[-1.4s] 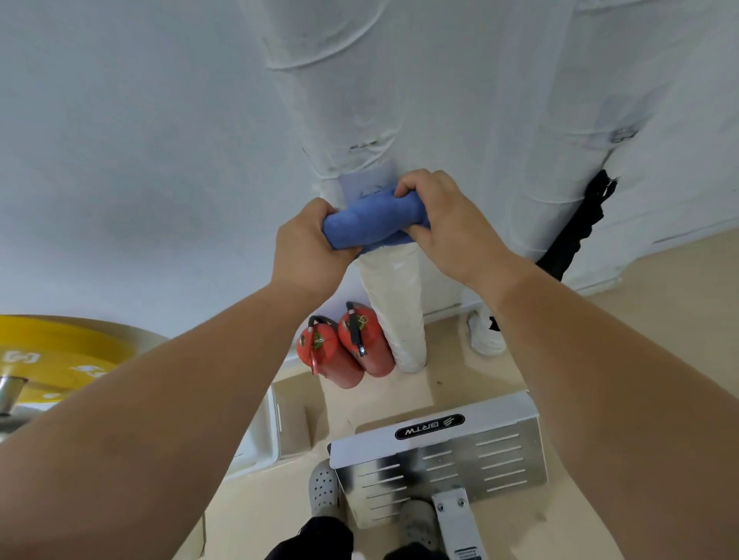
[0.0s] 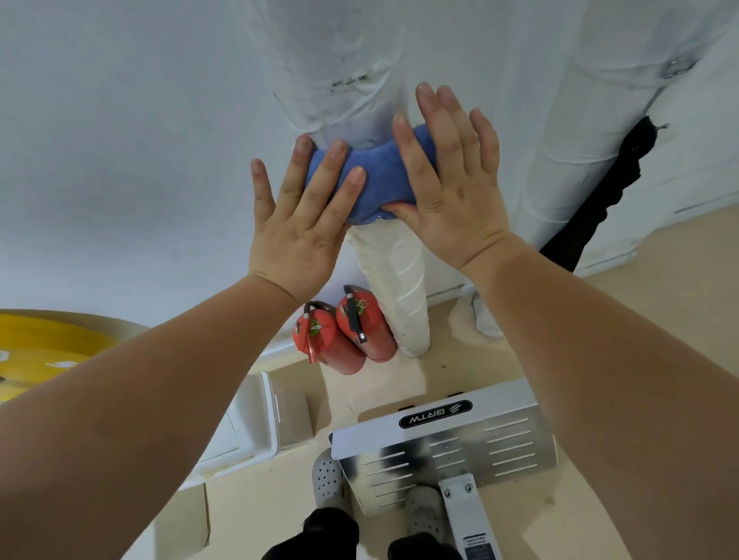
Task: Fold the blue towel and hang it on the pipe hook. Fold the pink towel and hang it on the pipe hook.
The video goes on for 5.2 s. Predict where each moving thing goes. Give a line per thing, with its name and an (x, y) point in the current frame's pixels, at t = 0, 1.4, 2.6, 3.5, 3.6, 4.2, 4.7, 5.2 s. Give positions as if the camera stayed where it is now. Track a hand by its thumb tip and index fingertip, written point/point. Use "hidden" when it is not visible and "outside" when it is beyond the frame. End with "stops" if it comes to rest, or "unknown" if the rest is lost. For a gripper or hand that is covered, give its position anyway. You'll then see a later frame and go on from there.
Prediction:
blue towel: (375, 179) (379, 183) (364, 197) stops
left hand: (343, 204)/(348, 158) (368, 232)/(350, 150) outside outside outside unknown
right hand: (377, 181)/(410, 112) (402, 214)/(420, 126) outside outside unknown

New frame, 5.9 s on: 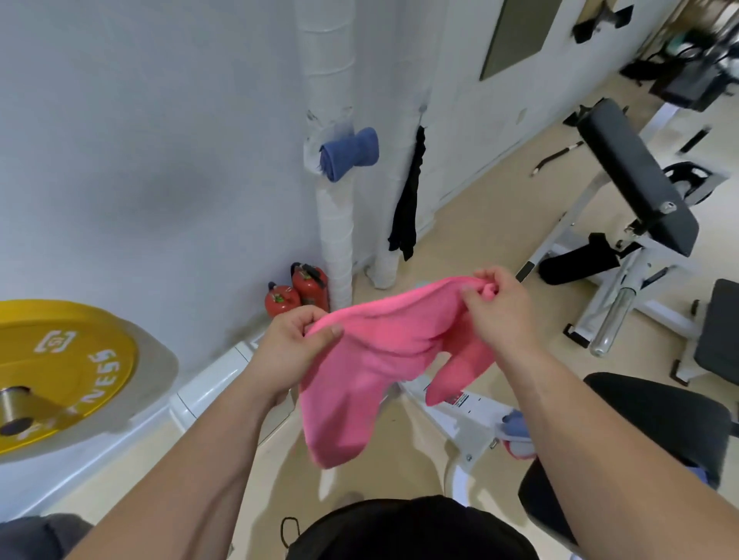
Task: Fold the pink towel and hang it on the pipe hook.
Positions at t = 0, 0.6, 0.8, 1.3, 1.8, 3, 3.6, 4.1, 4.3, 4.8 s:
pink towel: (387, 346) (348, 360) (359, 337) (374, 323) (477, 211) (504, 175) (461, 179) (511, 164) (519, 156) (511, 163)
left hand: (338, 327)/(332, 336) (337, 336)/(330, 334) (330, 321)/(331, 317) (380, 283)/(395, 300) (411, 224)/(429, 230) (435, 194)/(458, 197) (359, 170)/(373, 180) (368, 176)/(376, 189) (373, 168)/(390, 174) (372, 172)/(387, 179)
right hand: (466, 287)/(469, 276) (403, 301)/(398, 310) (419, 293)/(413, 303) (400, 298)/(387, 290) (429, 225)/(421, 219) (434, 201)/(451, 197) (465, 230)/(473, 232) (521, 169)/(529, 175) (524, 167)/(529, 169) (522, 173)/(524, 173)

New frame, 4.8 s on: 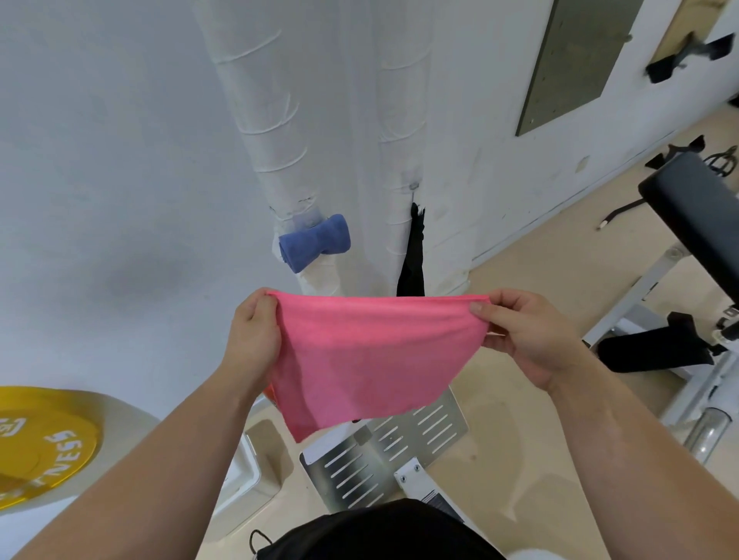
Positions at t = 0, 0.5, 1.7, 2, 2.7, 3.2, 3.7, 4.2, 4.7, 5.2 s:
pink towel: (369, 356) (392, 378) (391, 384) (373, 387) (410, 365) (383, 338) (355, 323) (333, 346) (257, 303) (251, 312)
left hand: (269, 302)/(287, 311) (346, 343)/(364, 353) (373, 323)/(388, 332) (347, 312)/(363, 323) (393, 311)/(421, 249) (371, 286)/(416, 289) (279, 270)/(313, 241) (264, 334)/(293, 287) (266, 325)/(260, 272) (240, 302)/(258, 256)
right hand: (470, 309)/(471, 312) (425, 332)/(431, 344) (414, 345)/(392, 311) (414, 345)/(441, 341) (422, 291)/(421, 240) (411, 370)/(401, 342) (429, 371)/(416, 363) (387, 333)/(370, 315) (260, 297)/(262, 279) (245, 278)/(263, 236)

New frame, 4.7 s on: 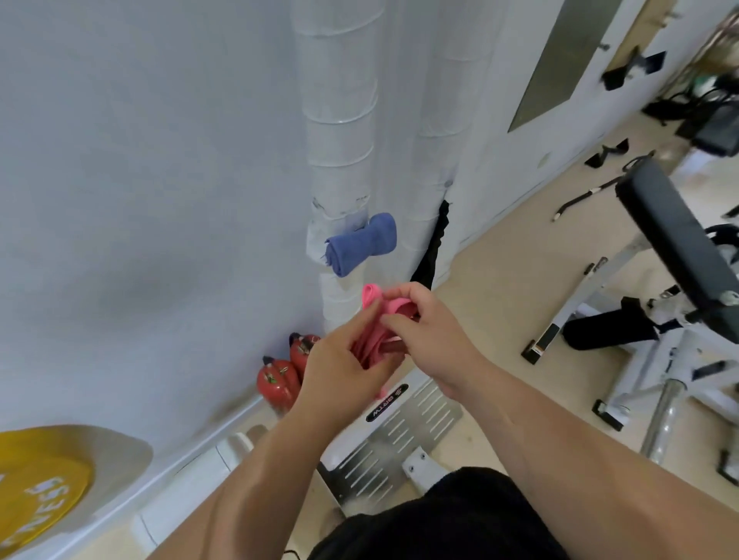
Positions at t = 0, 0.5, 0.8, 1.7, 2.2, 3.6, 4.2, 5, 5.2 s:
pink towel: (381, 327) (380, 340) (428, 271) (556, 114) outside outside outside outside outside
left hand: (399, 352)/(386, 293) (351, 325)/(375, 273) (405, 275)/(378, 236) (574, 126)/(574, 95) outside outside outside outside outside
right hand: (382, 320)/(378, 298) (374, 301)/(373, 249) (449, 226)/(453, 193) (596, 115)/(582, 84) outside outside outside outside outside

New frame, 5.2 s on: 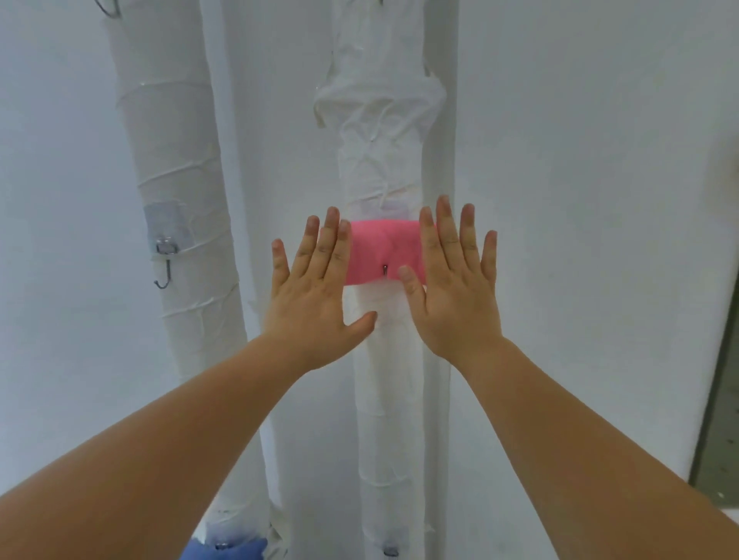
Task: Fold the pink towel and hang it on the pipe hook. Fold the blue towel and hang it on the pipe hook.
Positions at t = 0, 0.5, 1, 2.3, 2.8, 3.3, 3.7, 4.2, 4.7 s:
pink towel: (385, 251) (378, 265) (378, 265) hidden hidden hidden hidden hidden hidden
left hand: (375, 309)/(338, 220) (238, 403)/(235, 323) outside/(71, 537) unknown
right hand: (405, 263)/(432, 209) (281, 380)/(306, 329) outside unknown

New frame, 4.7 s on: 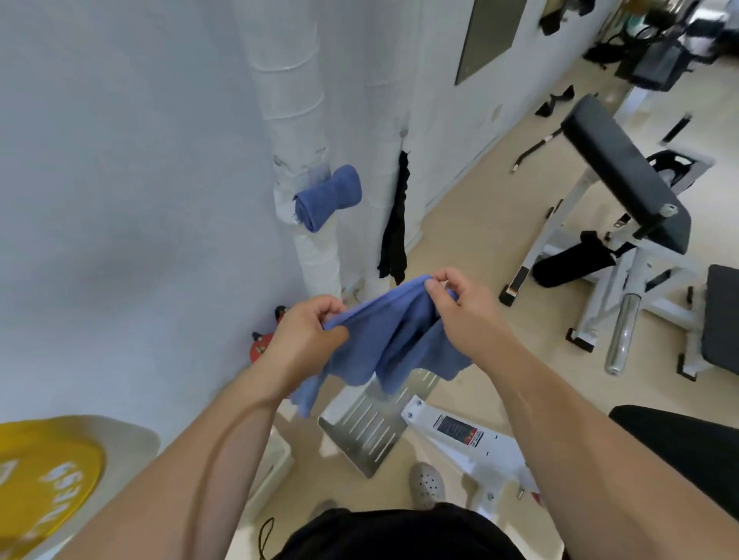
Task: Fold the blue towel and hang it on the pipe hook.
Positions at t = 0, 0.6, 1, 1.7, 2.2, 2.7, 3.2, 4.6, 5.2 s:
blue towel: (387, 337) (436, 328) (440, 287) (417, 300) (448, 313) (438, 309) (441, 306) (362, 264) (411, 239)
left hand: (334, 335)/(344, 329) (415, 265)/(423, 274) (398, 262)/(403, 280) (393, 260)/(418, 267) (415, 257)/(430, 276) (410, 253)/(415, 282) (411, 247)/(414, 270) (294, 196)/(310, 204) (299, 213)/(319, 213)
right hand: (431, 281)/(429, 295) (422, 268)/(412, 268) (451, 232)/(447, 239) (431, 274)/(414, 247) (429, 257)/(430, 260) (423, 257)/(429, 262) (422, 249)/(424, 252) (443, 277)/(441, 280) (493, 187)/(498, 179)

